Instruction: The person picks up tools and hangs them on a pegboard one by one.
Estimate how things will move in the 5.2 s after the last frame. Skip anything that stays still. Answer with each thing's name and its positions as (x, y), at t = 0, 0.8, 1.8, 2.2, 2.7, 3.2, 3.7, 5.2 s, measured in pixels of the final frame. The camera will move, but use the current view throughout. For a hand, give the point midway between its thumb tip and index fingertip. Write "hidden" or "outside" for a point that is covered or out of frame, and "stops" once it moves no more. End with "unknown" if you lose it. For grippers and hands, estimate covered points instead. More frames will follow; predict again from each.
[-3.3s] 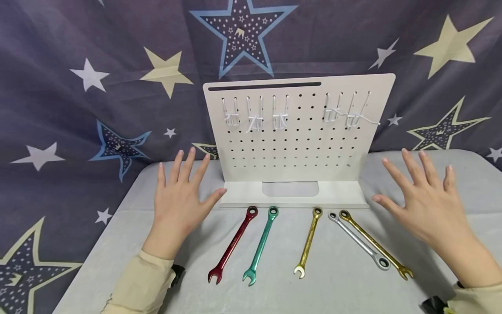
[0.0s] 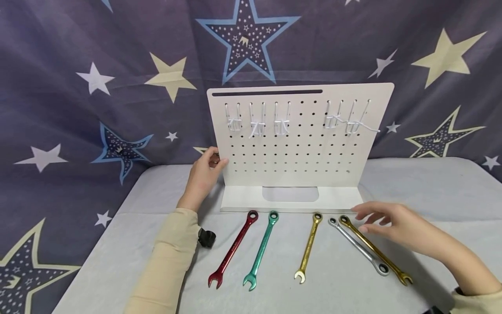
gold combination wrench: (375, 249) (375, 249) (376, 229) (382, 202) (399, 180) (411, 171) (392, 164) (363, 153)
right hand: (350, 218) (357, 237) (354, 215) (364, 193) (387, 177) (397, 163) (380, 157) (355, 145)

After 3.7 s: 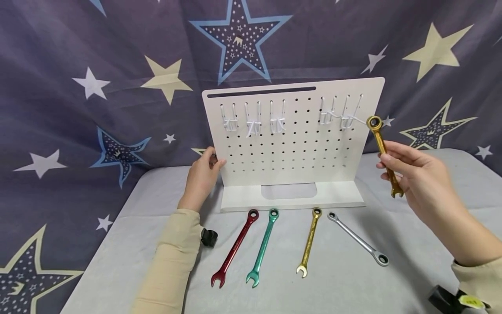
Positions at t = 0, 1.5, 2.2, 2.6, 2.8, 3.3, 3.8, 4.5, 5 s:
gold combination wrench: (386, 158) (358, 148) (345, 144) stops
right hand: (374, 151) (350, 140) (341, 148) (344, 153) (345, 159) (343, 181) (341, 206) (341, 230) (342, 230)

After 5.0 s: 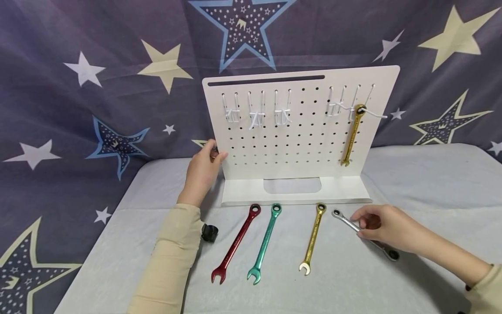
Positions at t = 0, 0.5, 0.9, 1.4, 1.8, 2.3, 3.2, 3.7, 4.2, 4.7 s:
silver double-ring wrench: (365, 234) (365, 233) (364, 234) (364, 232) (360, 230) (357, 213) (347, 186) (348, 167) (350, 149) (351, 143)
right hand: (347, 228) (349, 231) (351, 232) (350, 232) (345, 226) (347, 207) (338, 182) (336, 163) (340, 144) (341, 137)

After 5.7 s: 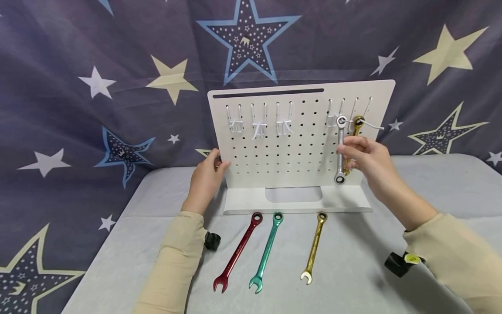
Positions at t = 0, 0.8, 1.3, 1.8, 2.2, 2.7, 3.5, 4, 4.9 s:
silver double-ring wrench: (340, 150) (333, 146) (328, 142) stops
right hand: (333, 145) (327, 140) (322, 138) (323, 137) (327, 139) (339, 144) (374, 146) (380, 145) (359, 143)

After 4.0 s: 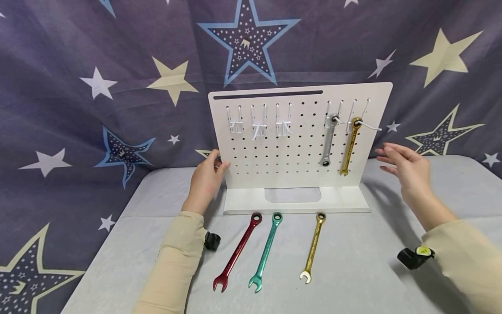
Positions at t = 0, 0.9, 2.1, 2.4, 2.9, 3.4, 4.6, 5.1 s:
left hand: (222, 161) (222, 160) (234, 171) (266, 183) (304, 211) (322, 239) (304, 243) (304, 244)
right hand: (378, 146) (357, 144) (361, 147) stops

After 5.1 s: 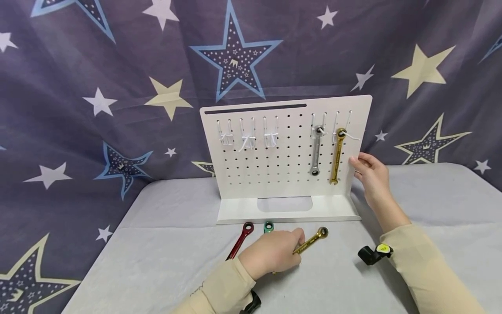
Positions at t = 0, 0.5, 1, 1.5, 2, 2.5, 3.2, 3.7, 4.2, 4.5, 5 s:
gold combination wrench: (300, 250) (301, 248) (298, 226) (294, 197) (280, 183) (271, 175) (272, 177) (269, 175) (267, 171) stops
left hand: (293, 251) (295, 247) (292, 228) (288, 199) (275, 184) (268, 178) (269, 180) (267, 177) (265, 171) stops

